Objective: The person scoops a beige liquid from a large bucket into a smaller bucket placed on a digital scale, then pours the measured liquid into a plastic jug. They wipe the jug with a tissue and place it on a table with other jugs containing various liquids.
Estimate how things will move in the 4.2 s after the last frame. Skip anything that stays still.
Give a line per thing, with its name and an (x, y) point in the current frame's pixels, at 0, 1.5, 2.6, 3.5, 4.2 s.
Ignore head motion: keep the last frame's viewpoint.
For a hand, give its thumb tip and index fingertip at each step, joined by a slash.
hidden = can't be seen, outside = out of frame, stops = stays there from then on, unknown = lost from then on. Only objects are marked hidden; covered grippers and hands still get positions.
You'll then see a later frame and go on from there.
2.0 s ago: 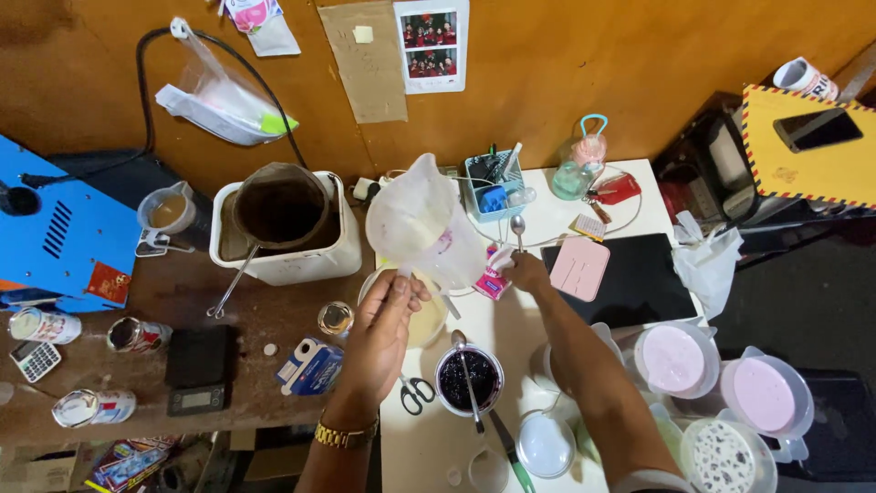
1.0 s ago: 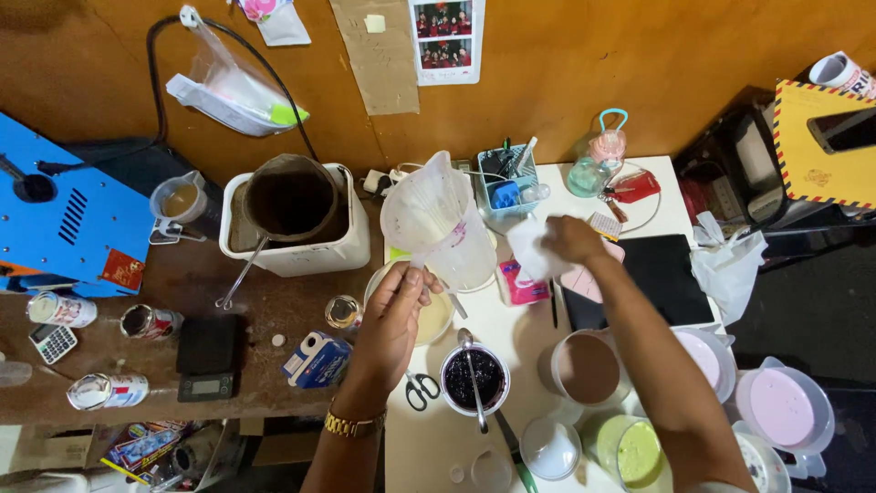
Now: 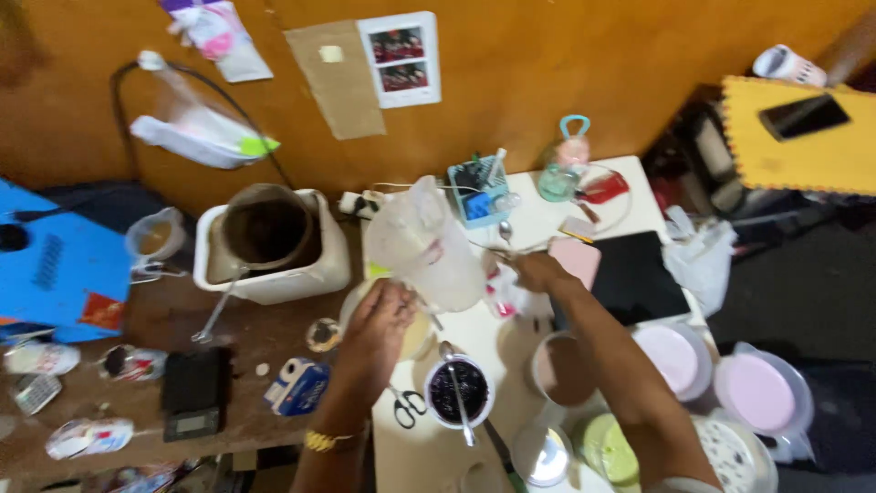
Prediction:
translucent plastic measuring jug: (427, 249) (413, 282) outside outside outside
white tissue wad: (512, 285) (508, 292) outside outside outside
pink tissue pack: (501, 297) hidden hidden (483, 320) (483, 320)
left hand: (391, 288)/(407, 299) (364, 302)/(383, 316) outside outside outside
right hand: (519, 287)/(511, 265) (509, 291)/(506, 256) outside outside outside

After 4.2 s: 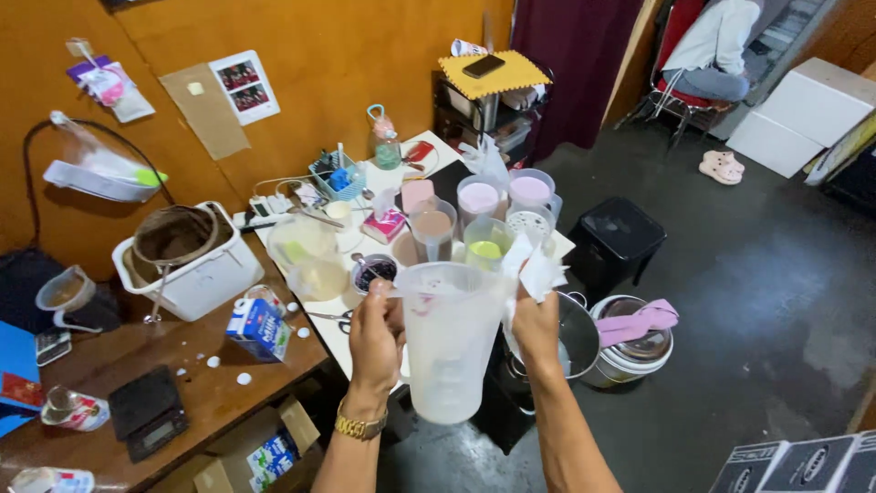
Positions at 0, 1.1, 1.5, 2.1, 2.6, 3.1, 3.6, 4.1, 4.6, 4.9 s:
translucent plastic measuring jug: (449, 340) (460, 406) (391, 426) (294, 415) (278, 388) (204, 431) (204, 424) (226, 421) (236, 428) (236, 424)
white tissue wad: (531, 278) (493, 344) (384, 358) (340, 391) (390, 379) (303, 425) (309, 444) (295, 443) (315, 440) (320, 441)
left hand: (379, 285)/(397, 316) (394, 337)/(408, 349) (344, 357)/(355, 344) (236, 372)/(266, 374) (172, 354)/(215, 377) (247, 360)/(246, 398) (264, 370)/(255, 406) (279, 363)/(271, 396) (283, 372)/(277, 403) (277, 403)/(268, 428)
right hand: (518, 270)/(508, 264) (486, 356)/(469, 346) (400, 376)/(379, 366) (330, 411)/(316, 403) (399, 371)/(400, 349) (314, 449)/(306, 432) (308, 455)/(298, 459) (290, 468)/(285, 436) (319, 440)/(308, 426) (325, 435)/(311, 421)

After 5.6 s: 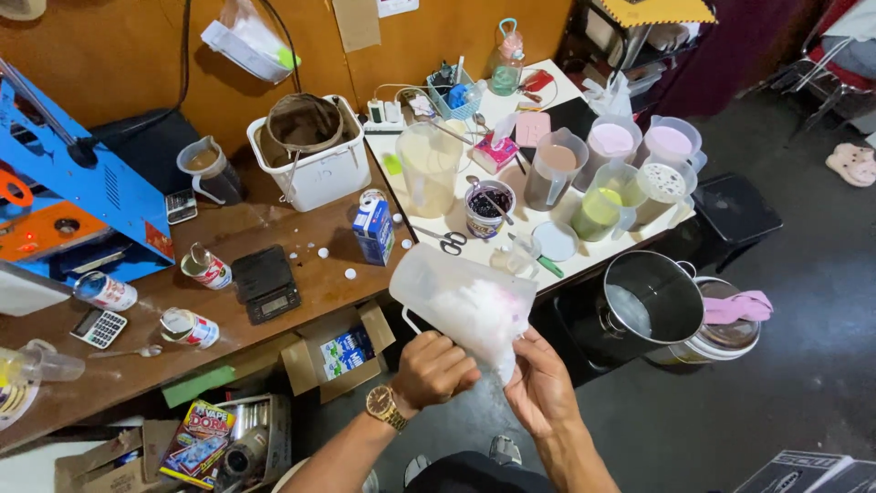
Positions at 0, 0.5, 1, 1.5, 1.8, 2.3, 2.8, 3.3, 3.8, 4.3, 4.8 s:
translucent plastic measuring jug: (461, 301) (450, 324) (451, 336) (453, 337) (453, 337) (450, 353) (444, 353) (448, 352) (421, 310) (435, 320) (421, 330)
white tissue wad: (482, 318) (549, 340) (534, 351) (533, 337) (532, 342) (474, 356) (452, 360) (456, 357) (496, 363) (441, 330) (440, 347)
left hand: (484, 367)/(462, 368) (411, 300)/(415, 299) (425, 287)/(437, 299) (425, 288)/(437, 300) (424, 287)/(437, 299) (435, 283)/(447, 307) (452, 298)/(453, 319) (447, 300)/(446, 320) (420, 280)/(410, 301) (400, 263)/(410, 291) (451, 259)/(440, 285)
right hand: (516, 338)/(501, 313) (574, 351)/(574, 310) (589, 344)/(555, 338) (556, 343)/(557, 315) (565, 363)/(547, 324) (506, 379)/(506, 359) (472, 393)/(455, 376) (472, 389)/(467, 378) (513, 397)/(508, 384) (468, 367)/(446, 338) (463, 361)/(444, 359)

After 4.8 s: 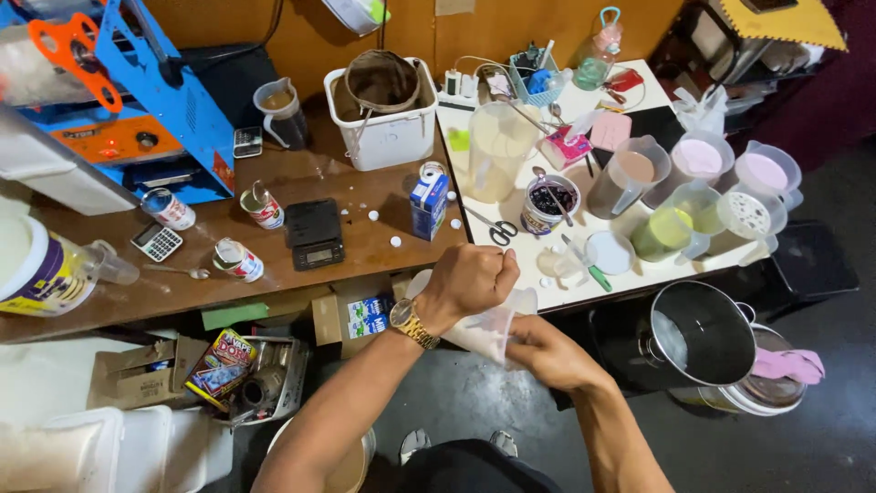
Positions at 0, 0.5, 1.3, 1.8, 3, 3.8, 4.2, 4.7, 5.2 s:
translucent plastic measuring jug: (468, 318) (472, 309) (488, 251) (490, 270) (515, 268) (515, 274) (506, 264) (516, 288) (506, 291)
white tissue wad: (479, 338) (522, 345) (581, 290) (537, 314) (554, 262) (550, 262) (559, 257) (614, 250) (652, 283)
left hand: (514, 254)/(495, 277) (516, 248)/(493, 272) (488, 219)/(475, 236) (479, 214)/(465, 246) (516, 233)/(498, 266) (520, 239)/(498, 269) (516, 245)/(497, 271) (509, 249)/(487, 282) (470, 233)/(496, 237)
right hand: (500, 358)/(480, 351) (526, 347)/(504, 336) (595, 304)/(587, 283) (560, 305)/(540, 285) (561, 277)/(564, 241) (553, 276)/(563, 246) (547, 245)/(562, 244) (589, 243)/(594, 237) (652, 282)/(655, 265)

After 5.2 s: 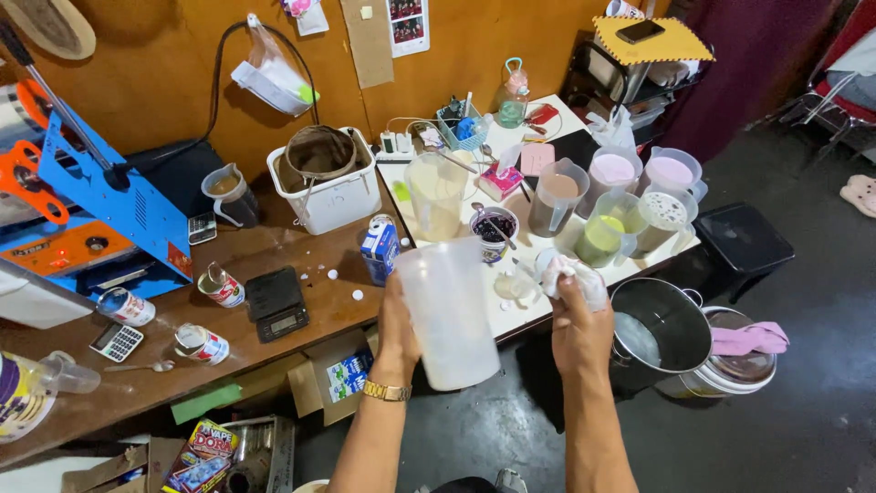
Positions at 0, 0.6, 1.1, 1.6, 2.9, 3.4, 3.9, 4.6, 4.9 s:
translucent plastic measuring jug: (449, 315) (433, 344) (515, 345) (522, 255) (571, 235) (586, 271) (780, 492) outside outside
white tissue wad: (569, 279) (556, 298) (578, 288) (642, 279) (622, 300) (623, 380) outside outside outside
left hand: (404, 268)/(430, 267) (450, 280)/(455, 290) (478, 237)/(496, 235) (494, 245)/(505, 229) (491, 233)/(512, 243) (526, 239)/(543, 258) (698, 408)/(684, 402) outside outside
right hand: (568, 278)/(568, 263) (556, 302)/(561, 267) (585, 302)/(600, 278) (636, 287)/(655, 269) (617, 303)/(626, 296) (619, 384)/(632, 382) outside outside outside

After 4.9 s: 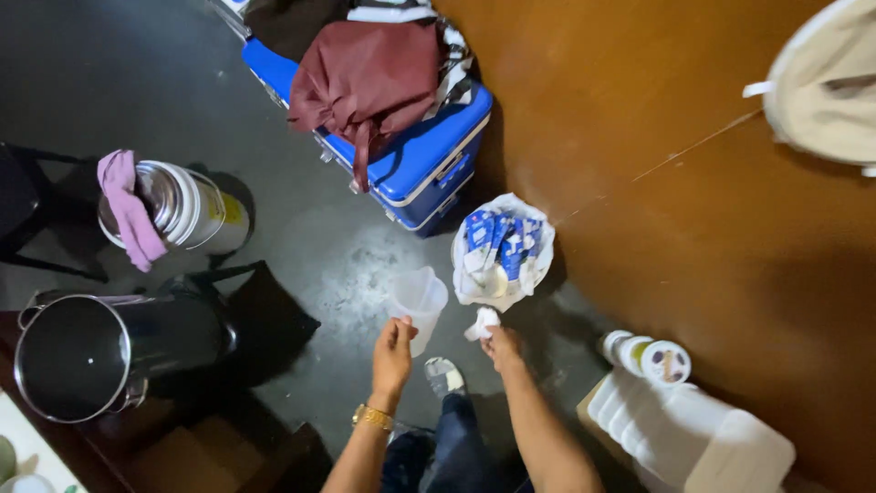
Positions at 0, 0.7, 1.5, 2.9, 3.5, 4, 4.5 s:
translucent plastic measuring jug: (416, 307) (364, 337) outside outside stops
left hand: (405, 317)/(413, 332) (348, 379)/(353, 377) outside outside outside outside outside
right hand: (485, 324)/(487, 323) (414, 345)/(415, 350) outside outside outside outside outside

